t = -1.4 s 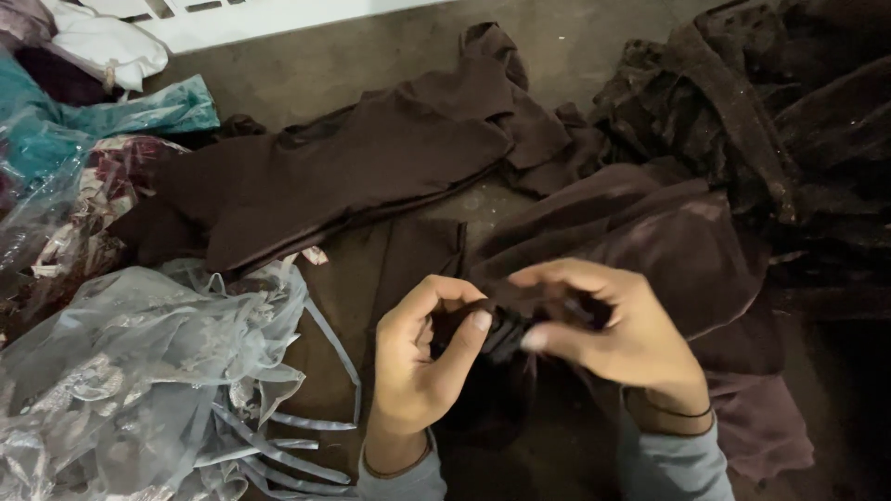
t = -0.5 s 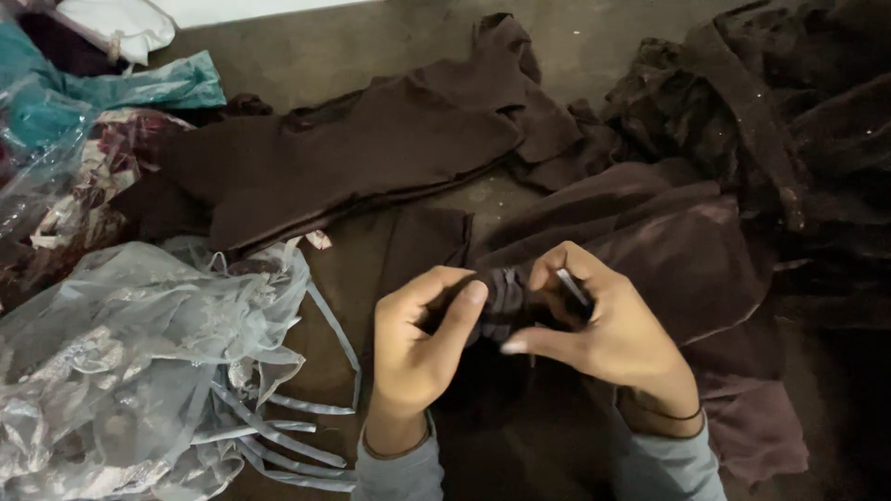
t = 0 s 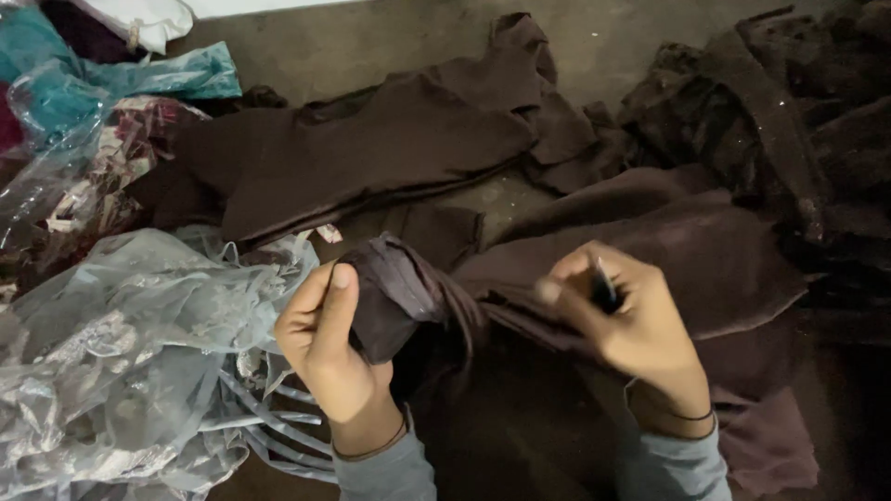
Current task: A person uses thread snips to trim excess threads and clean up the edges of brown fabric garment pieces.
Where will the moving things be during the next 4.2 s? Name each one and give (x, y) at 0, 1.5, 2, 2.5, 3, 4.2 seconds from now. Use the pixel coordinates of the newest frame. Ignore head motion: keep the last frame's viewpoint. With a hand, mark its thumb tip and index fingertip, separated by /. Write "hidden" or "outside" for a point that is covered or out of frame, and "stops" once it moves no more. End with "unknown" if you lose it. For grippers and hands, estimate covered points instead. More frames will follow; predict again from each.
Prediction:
thread snips: (601, 285) (585, 263) (807, 247) (732, 229) (658, 232) (564, 333)
left hand: (349, 269)/(350, 316) (410, 278)/(418, 277) (483, 295)/(475, 240) (424, 262)/(429, 244) (442, 257)/(438, 259) (529, 355)/(520, 335)
right hand: (539, 287)/(550, 295) (560, 253)/(540, 277) (775, 237)/(853, 247) (701, 209)/(701, 222) (638, 217)/(638, 225) (523, 333)/(533, 318)

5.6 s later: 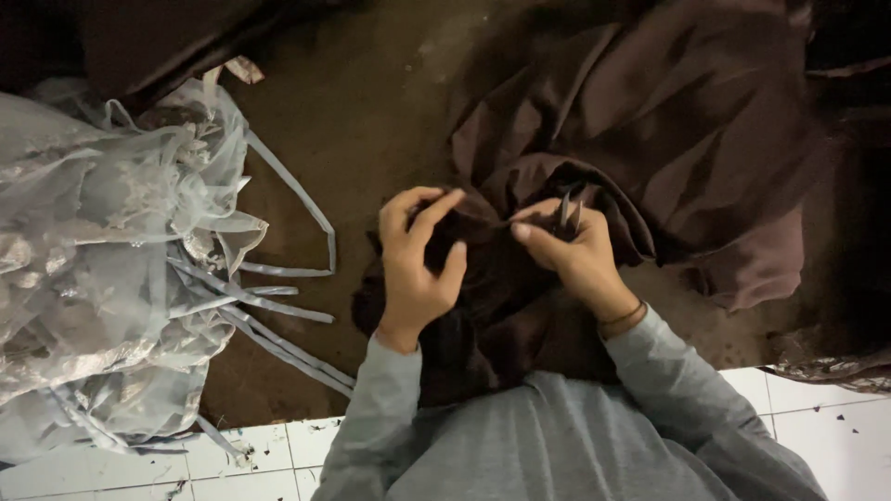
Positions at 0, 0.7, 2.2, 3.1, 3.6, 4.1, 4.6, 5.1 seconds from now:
thread snips: (568, 218) (583, 276) (554, 290) (546, 302) (545, 302) (574, 280) (552, 282) (546, 300)
brown satin garment: (606, 174) (599, 180) (607, 190) (608, 202) stops
left hand: (461, 239)/(459, 193) (487, 259)/(490, 252) (517, 284)/(521, 269) (519, 300)/(530, 295) (523, 305)/(531, 295) (527, 303)/(533, 296) (508, 287)/(518, 278) (514, 298)/(525, 293)
right hand: (516, 230)/(516, 218) (585, 231)/(565, 208) (527, 297)/(541, 267) (532, 313)/(537, 295) (533, 313)/(536, 299) (524, 295)/(524, 288) (553, 274)/(519, 249) (539, 309)/(538, 267)

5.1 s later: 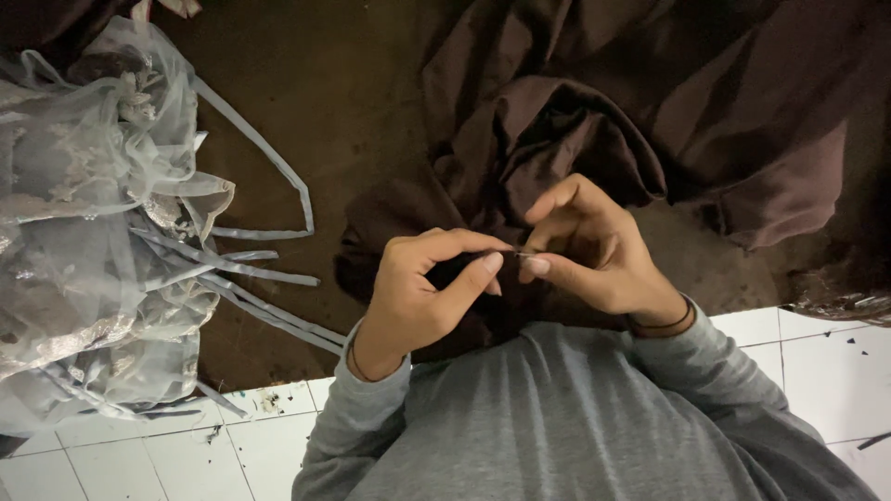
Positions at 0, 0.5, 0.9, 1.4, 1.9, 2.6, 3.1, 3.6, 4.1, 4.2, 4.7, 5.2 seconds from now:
thread snips: (537, 255) (537, 254) (577, 228) (567, 225) (586, 230) (614, 198) (677, 175) (683, 176) (795, 160) (687, 196) (653, 182) (650, 177)
brown satin garment: (613, 139) (613, 140) (615, 138) (614, 135) (613, 134) (613, 133) (604, 131) (597, 131) (605, 116) (603, 119) stops
left hand: (499, 256)/(511, 249) (501, 257)/(513, 251) (469, 222)/(475, 196) (394, 206)/(425, 199) (410, 232)/(441, 227) (369, 202)/(392, 196) (353, 175)/(264, 135) (533, 214)/(503, 150) (470, 110)/(441, 166) (494, 132)/(451, 187) (560, 177)/(543, 148) (482, 152)/(514, 165)
right hand: (530, 265)/(529, 217) (527, 266)/(529, 218) (528, 273)/(534, 207) (542, 221)/(538, 227) (575, 220)/(553, 241) (612, 160)/(561, 164) (627, 167)/(664, 129) (636, 167)/(632, 193) (760, 119)/(754, 130) (622, 184)/(634, 157) (609, 188)/(602, 181) (602, 172)/(614, 138)

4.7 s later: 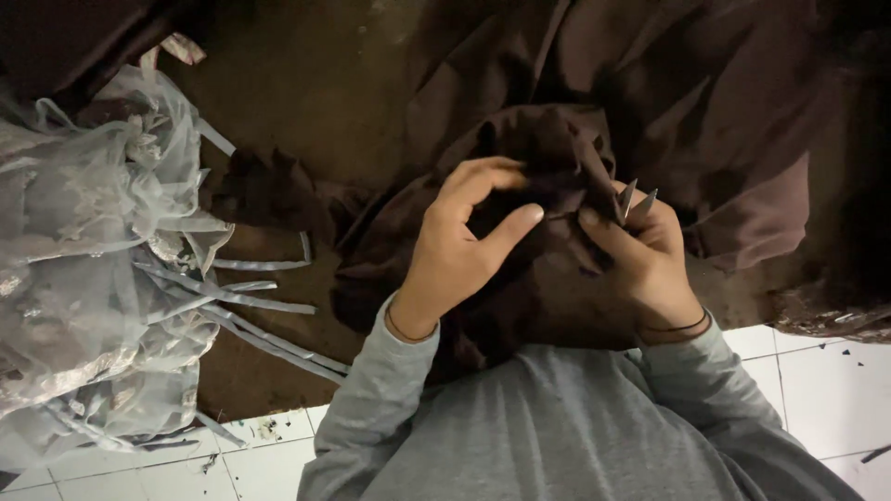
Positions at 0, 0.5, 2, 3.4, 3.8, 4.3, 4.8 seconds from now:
thread snips: (633, 209) (630, 204) (618, 235) (569, 275) stops
left hand: (544, 208)/(528, 180) (471, 184)/(502, 195) (534, 252)/(539, 246) (540, 256)/(550, 247) (541, 258)/(551, 249) stops
right hand: (593, 215)/(586, 207) (584, 200)/(595, 168) (539, 244)/(547, 229) (562, 262)/(563, 255) (566, 267)/(560, 252) (568, 271)/(563, 251) (563, 262)/(566, 253)

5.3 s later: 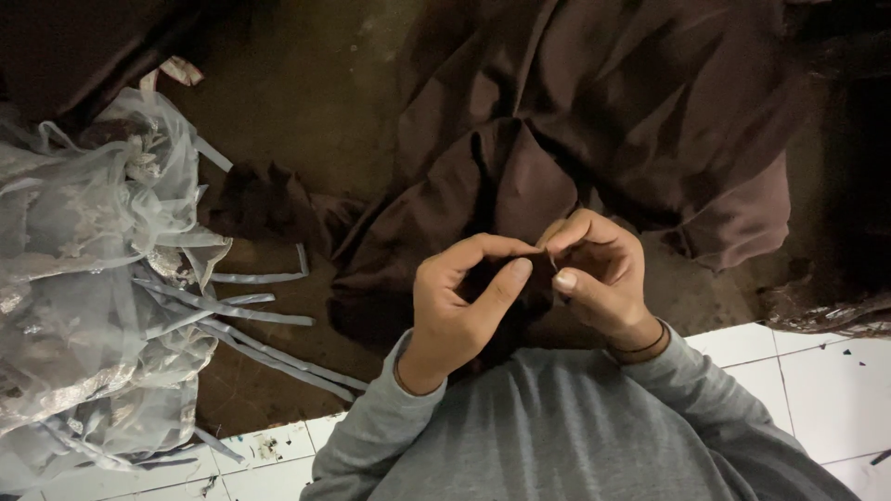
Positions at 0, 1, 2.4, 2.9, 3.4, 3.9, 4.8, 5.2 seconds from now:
thread snips: (557, 270) (556, 269) (582, 270) (573, 271) (576, 272) (576, 275) (576, 271) (564, 286)
left hand: (529, 259)/(537, 250) (528, 262)/(538, 252) (514, 264)/(522, 260) (526, 266)/(531, 262) (531, 264)/(539, 260) (531, 265)/(536, 259) (524, 267)/(532, 260) (513, 279)/(519, 259)
right hand: (555, 276)/(553, 253) (548, 264)/(552, 253) (557, 284)/(568, 229) (542, 279)/(565, 229) (544, 278)/(549, 261) (546, 285)/(560, 257) (550, 277)/(559, 260) (560, 302)/(552, 266)

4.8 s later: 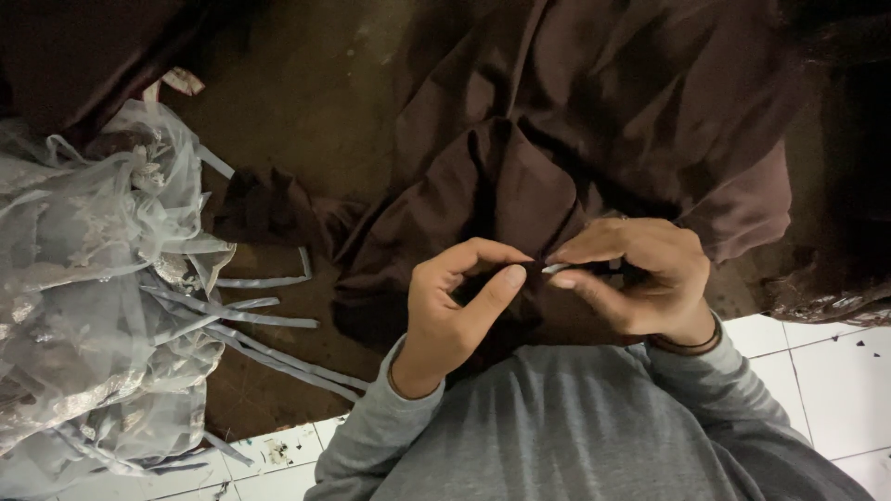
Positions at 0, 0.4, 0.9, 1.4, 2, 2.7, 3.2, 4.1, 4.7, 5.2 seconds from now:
thread snips: (574, 267) (563, 283) (554, 300) (555, 299) (554, 302) (606, 248) (568, 273) (567, 293) (559, 299) (561, 308)
left hand: (522, 265)/(530, 258) (512, 277)/(517, 257) (529, 296)/(526, 276) (528, 292)/(526, 282) (532, 299)/(530, 289) (519, 274)/(518, 261) (511, 267)/(515, 257) (517, 286)/(526, 277) (527, 293)/(534, 284) (533, 304)/(539, 293)
right hand: (548, 274)/(556, 257) (559, 299)/(551, 263) (554, 308)/(540, 288) (549, 305)/(545, 288) (550, 305)/(550, 292) (559, 246)/(559, 261) (546, 285)/(541, 234) (562, 313)/(549, 200) (550, 326)/(560, 204) (552, 335)/(554, 220)

